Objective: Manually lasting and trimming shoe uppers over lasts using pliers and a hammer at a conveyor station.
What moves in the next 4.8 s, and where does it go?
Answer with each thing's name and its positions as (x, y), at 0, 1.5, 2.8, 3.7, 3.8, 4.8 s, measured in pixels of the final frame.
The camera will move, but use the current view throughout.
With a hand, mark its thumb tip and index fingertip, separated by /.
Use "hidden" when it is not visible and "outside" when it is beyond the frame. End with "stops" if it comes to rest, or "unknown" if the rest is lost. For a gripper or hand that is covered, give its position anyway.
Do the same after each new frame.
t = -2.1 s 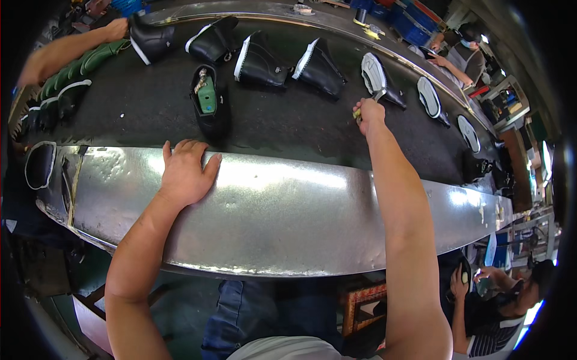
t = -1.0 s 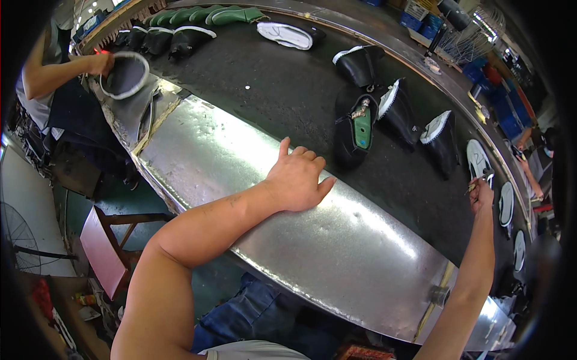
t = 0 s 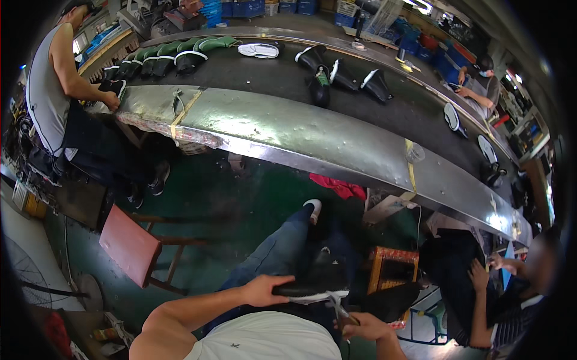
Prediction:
metal lasting pliers with yellowish handles: (341, 311) (301, 265) (315, 261) (344, 283) (342, 288) (314, 286)
black shoe on last with white insole: (314, 283) (276, 272) (277, 270) (313, 277) (312, 278) (311, 267)
left hand: (286, 301)/(292, 279) (280, 251)/(284, 231) (270, 268)/(268, 250) (306, 291)/(302, 259) (307, 291)/(301, 260) (292, 255)/(299, 256)
right hand: (344, 328)/(339, 323) (301, 288)/(301, 284) (294, 285)/(309, 272) (334, 302)/(335, 296) (335, 305)/(336, 298) (314, 298)/(320, 292)

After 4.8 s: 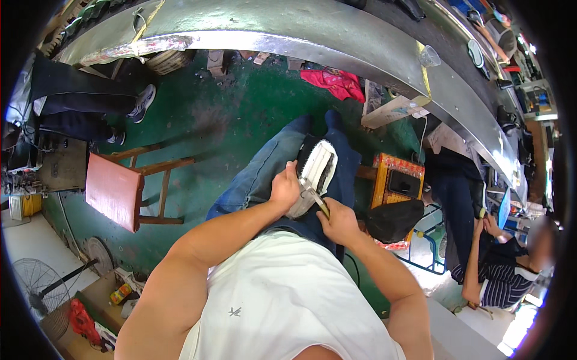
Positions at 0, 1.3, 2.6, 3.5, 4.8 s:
metal lasting pliers with yellowish handles: (316, 199) (330, 168) (352, 205) (343, 205) (346, 210)
black shoe on last with white insole: (312, 175) (312, 181) (313, 186) (324, 191) (326, 187)
left hand: (288, 162)/(296, 163) (307, 187)/(304, 162) (343, 147)/(325, 150) (308, 182)/(308, 170) (324, 203)/(318, 159)
right hand: (317, 214)/(323, 205) (333, 179)/(339, 184) (347, 227)/(346, 222) (359, 225)/(358, 207) (356, 229)/(353, 216)

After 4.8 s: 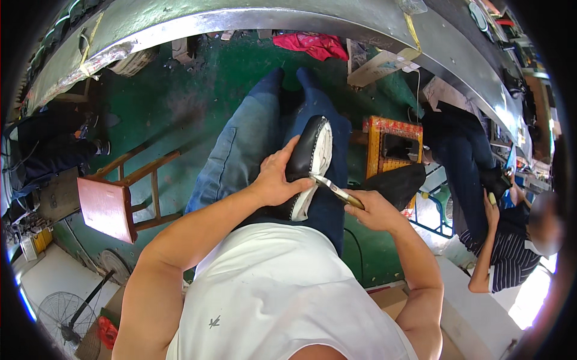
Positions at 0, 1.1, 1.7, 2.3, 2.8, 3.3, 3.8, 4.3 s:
metal lasting pliers with yellowish handles: (335, 190) (324, 166) (348, 150) (333, 141) (345, 177) (323, 200) (330, 210) (325, 194)
left hand: (308, 186)/(296, 137) (301, 164)/(291, 129) (309, 164)/(317, 140) (309, 165)/(287, 129) (311, 165)/(289, 129) (310, 166)/(293, 131) (302, 195)/(284, 151) (299, 191)/(280, 148)
right hand: (348, 211)/(343, 195) (322, 187)/(323, 184) (344, 163)/(341, 172) (337, 153)/(341, 166) (345, 191)/(349, 198) (328, 210)/(336, 201) (336, 218)/(337, 226) (328, 206)/(333, 203)

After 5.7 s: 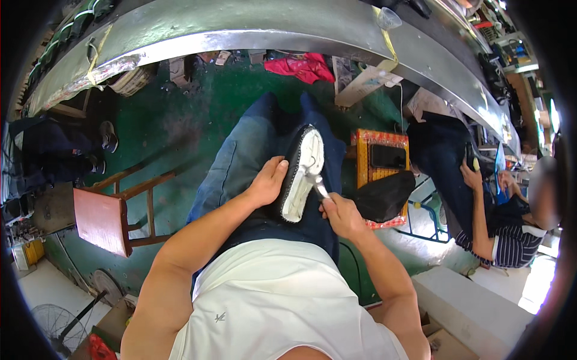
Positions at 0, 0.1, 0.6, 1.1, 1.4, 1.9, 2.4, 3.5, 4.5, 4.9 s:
metal lasting pliers with yellowish handles: (320, 187) (332, 187) (314, 218) (295, 229) (295, 229) (295, 229) (295, 229) hidden hidden (295, 196)
black shoe on last with white insole: (300, 174) (301, 173) (290, 140) (276, 150) (276, 155) (284, 166) (287, 170) outside outside outside
left hand: (285, 164)/(282, 158) (296, 168)/(282, 156) (250, 113)/(292, 122) (254, 138)/(286, 144) (254, 140)/(289, 147) (266, 147)/(287, 150) (271, 151)/(276, 142) outside outside outside
right hand: (325, 200)/(324, 204) (333, 196)/(325, 203) (318, 220)/(328, 212) (314, 213)/(322, 195) (312, 204)/(316, 185) (307, 133)/(285, 136) (301, 164)/(302, 142) (330, 147)/(330, 135) (325, 141)/(325, 136) (309, 197)/(318, 183)

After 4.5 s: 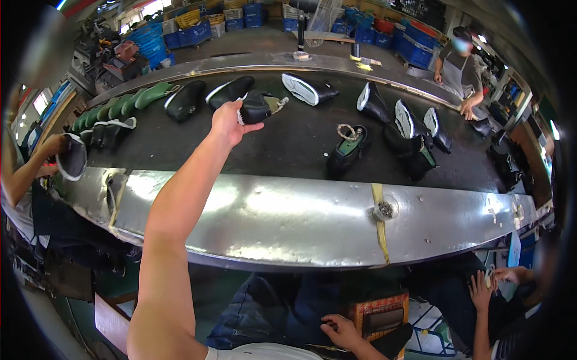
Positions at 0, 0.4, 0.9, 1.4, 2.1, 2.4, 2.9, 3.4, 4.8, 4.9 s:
metal lasting pliers with yellowish handles: hidden outside outside outside outside outside outside outside (308, 356) outside
black shoe on last with pinkish-brown insole: (256, 108) (167, 204) (274, 351) (282, 346) outside (260, 359) (260, 359) outside (285, 355) (284, 356)
left hand: (239, 101)/(244, 101) (130, 221)/(165, 207) outside/(257, 335) (293, 324)/(294, 312) (259, 354)/(264, 339) (255, 341)/(259, 329) (258, 341)/(258, 326) outside (272, 359)/(283, 346) outside/(282, 346)
right hand: (321, 327)/(323, 320) outside/(315, 353) outside outside outside outside/(282, 355) outside outside (302, 358)/(304, 352) outside

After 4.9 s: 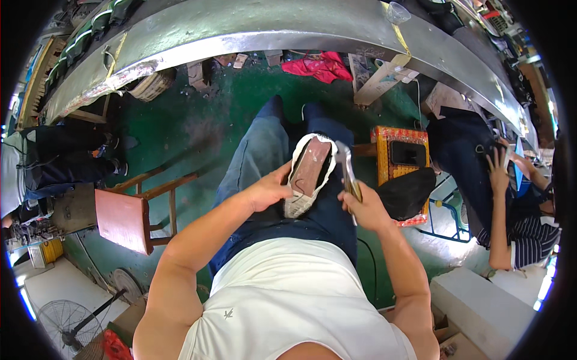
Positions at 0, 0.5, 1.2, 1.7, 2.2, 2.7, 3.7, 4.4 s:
metal lasting pliers with yellowish handles: (349, 175) (324, 191) (330, 170) (326, 154) (321, 170) (357, 172) (334, 195) (332, 196)
black shoe on last with pinkish-brown insole: (308, 175) (313, 178) (312, 170) (311, 172) (308, 174) (313, 157) (315, 181) (316, 177)
left hand: (297, 193)/(304, 166) (296, 177)/(301, 168) (302, 169)/(300, 151) (310, 178)/(314, 155) (300, 183)/(290, 164) (294, 188)/(290, 146) (299, 176)/(299, 164) (312, 183)/(303, 155)
right hand: (343, 199)/(342, 191) (344, 207)/(345, 195) (342, 194)/(345, 168) (333, 167)/(340, 169) (328, 184)/(333, 193) (356, 188)/(347, 193) (348, 210)/(348, 191) (339, 214)/(341, 199)

